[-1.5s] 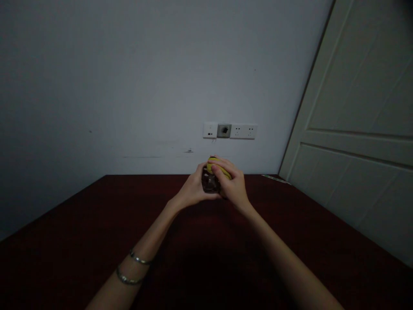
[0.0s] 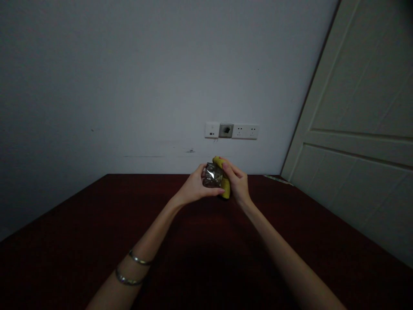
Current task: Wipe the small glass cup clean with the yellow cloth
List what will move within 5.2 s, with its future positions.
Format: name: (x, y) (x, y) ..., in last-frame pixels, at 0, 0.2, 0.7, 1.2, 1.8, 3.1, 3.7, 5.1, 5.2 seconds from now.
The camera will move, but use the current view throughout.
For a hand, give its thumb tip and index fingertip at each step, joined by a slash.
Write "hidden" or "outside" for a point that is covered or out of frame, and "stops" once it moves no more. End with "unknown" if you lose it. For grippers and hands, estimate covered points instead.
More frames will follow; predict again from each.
yellow cloth: (224, 177) (218, 171) (221, 175) (215, 170) (218, 171) (220, 173) (224, 172) (222, 179) (221, 179)
left hand: (225, 193)/(216, 172) (220, 188)/(213, 169) (222, 193)/(215, 170) (221, 189)/(216, 169) (224, 187)/(219, 172) (216, 181)/(217, 180) (219, 203)/(204, 160) (222, 204)/(216, 168) (222, 204)/(215, 168)
right hand: (223, 164)/(218, 159) (214, 175)/(211, 167) (217, 169)/(214, 161) (211, 175)/(207, 167) (216, 176)/(213, 167) (208, 191)/(211, 159) (212, 174)/(216, 160) (219, 165)/(212, 164) (218, 165)/(211, 164)

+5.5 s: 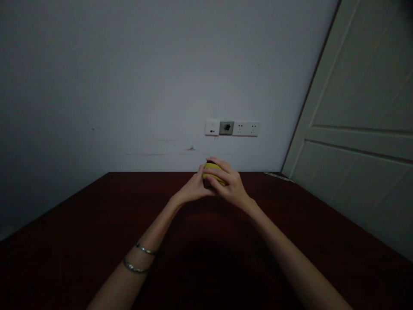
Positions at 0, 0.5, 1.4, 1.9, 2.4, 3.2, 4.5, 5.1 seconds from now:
small glass cup: (208, 183) (213, 180) (211, 174) (206, 175) (205, 174) (209, 173) stops
yellow cloth: (215, 172) (222, 172) (223, 171) (215, 170) (216, 170) (224, 173) (220, 169) (217, 167)
left hand: (222, 193)/(218, 169) (223, 198)/(216, 167) (222, 191)/(216, 166) (220, 186)/(216, 167) (221, 183)/(215, 170) (220, 178)/(219, 179) (219, 192)/(215, 169) (223, 188)/(218, 166)
right hand: (210, 177)/(203, 170) (216, 167)/(209, 163) (220, 166)/(216, 158) (211, 176)/(205, 169) (212, 175)/(207, 168) (219, 182)/(213, 156) (211, 167)/(211, 157) (215, 168)/(207, 164)

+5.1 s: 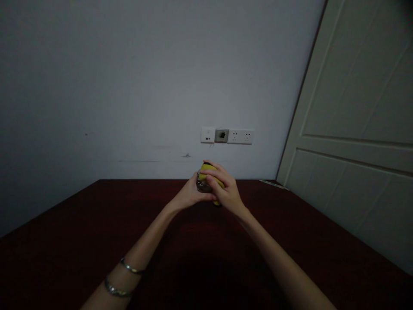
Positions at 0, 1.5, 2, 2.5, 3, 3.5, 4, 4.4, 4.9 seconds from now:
yellow cloth: (212, 175) (213, 175) (217, 181) (217, 180) (215, 181) (211, 176) (211, 176) (214, 178) (221, 185)
right hand: (209, 176)/(202, 172) (209, 174)/(203, 170) (214, 170)/(207, 165) (212, 175)/(207, 169) (212, 174)/(208, 167) (207, 180)/(203, 173) (206, 181)/(201, 174) (209, 177)/(205, 170) (215, 169)/(211, 167)

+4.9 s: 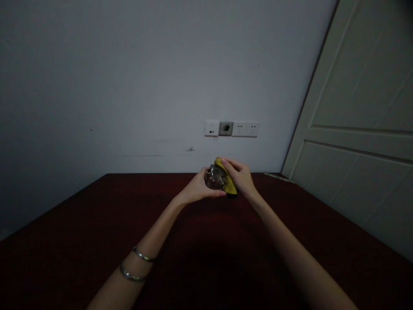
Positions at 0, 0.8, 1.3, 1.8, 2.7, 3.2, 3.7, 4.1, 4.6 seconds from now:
small glass cup: (215, 177) (209, 173) (218, 170) (212, 176) stops
yellow cloth: (227, 177) (218, 173) (228, 168) (223, 174) (219, 174) (221, 173) (219, 168) (217, 169) (221, 170)
left hand: (226, 195)/(218, 172) (219, 173)/(220, 175) (213, 186)/(219, 183) (220, 196)/(213, 160) (221, 190)/(213, 169) (224, 193)/(217, 170) (224, 192)/(218, 169) (221, 188)/(215, 168) (222, 188)/(215, 167)
right hand: (222, 161)/(217, 160) (206, 195)/(209, 157) (213, 177)/(222, 153) (214, 167)/(213, 163) (223, 161)/(214, 157) (221, 166)/(213, 162) (218, 169)/(210, 165) (215, 171)/(209, 167) (218, 164)/(214, 160)

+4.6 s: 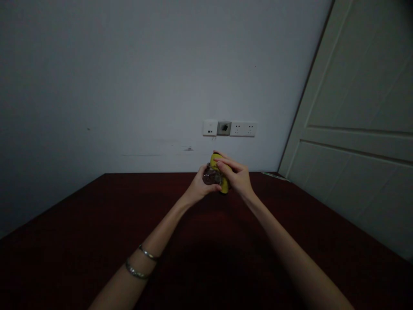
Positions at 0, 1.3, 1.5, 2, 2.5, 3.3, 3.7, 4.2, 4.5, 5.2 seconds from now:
left hand: (221, 188)/(215, 167) (223, 188)/(215, 166) (225, 191)/(215, 166) (219, 181)/(218, 171) (219, 177)/(220, 173) (219, 190)/(206, 159) (221, 192)/(217, 172) (226, 194)/(217, 168) (229, 196)/(219, 167) (230, 192)/(219, 165)
right hand: (218, 164)/(213, 161) (212, 175)/(207, 170) (218, 168)/(213, 162) (213, 176)/(209, 171) (219, 174)/(213, 158) (216, 171)/(220, 155) (213, 169)/(214, 160) (222, 168)/(214, 166) (222, 160)/(217, 161) (226, 158)/(220, 156)

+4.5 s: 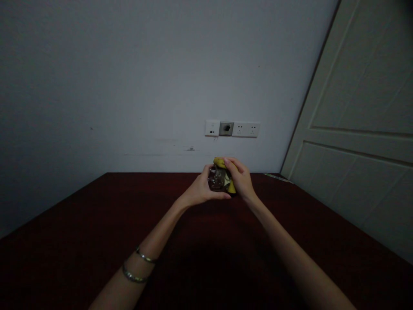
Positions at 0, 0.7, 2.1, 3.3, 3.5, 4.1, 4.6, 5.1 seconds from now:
small glass cup: (218, 179) (219, 176) (206, 177) (209, 172) (214, 174) (215, 173) (212, 175) (213, 178)
yellow cloth: (227, 175) (229, 172) (216, 172) (222, 171) (226, 176) (227, 170) (224, 172) (220, 168)
left hand: (230, 198)/(221, 168) (232, 194)/(220, 166) (223, 186)/(216, 171) (223, 182)/(215, 170) (225, 186)/(217, 172) (221, 187)/(223, 179) (223, 196)/(217, 169) (225, 195)/(216, 168)
right hand: (224, 161)/(218, 162) (228, 158)/(222, 157) (213, 182)/(206, 177) (219, 170)/(215, 163) (226, 164)/(219, 158) (213, 186)/(219, 155) (214, 174)/(216, 159) (223, 169)/(211, 167)

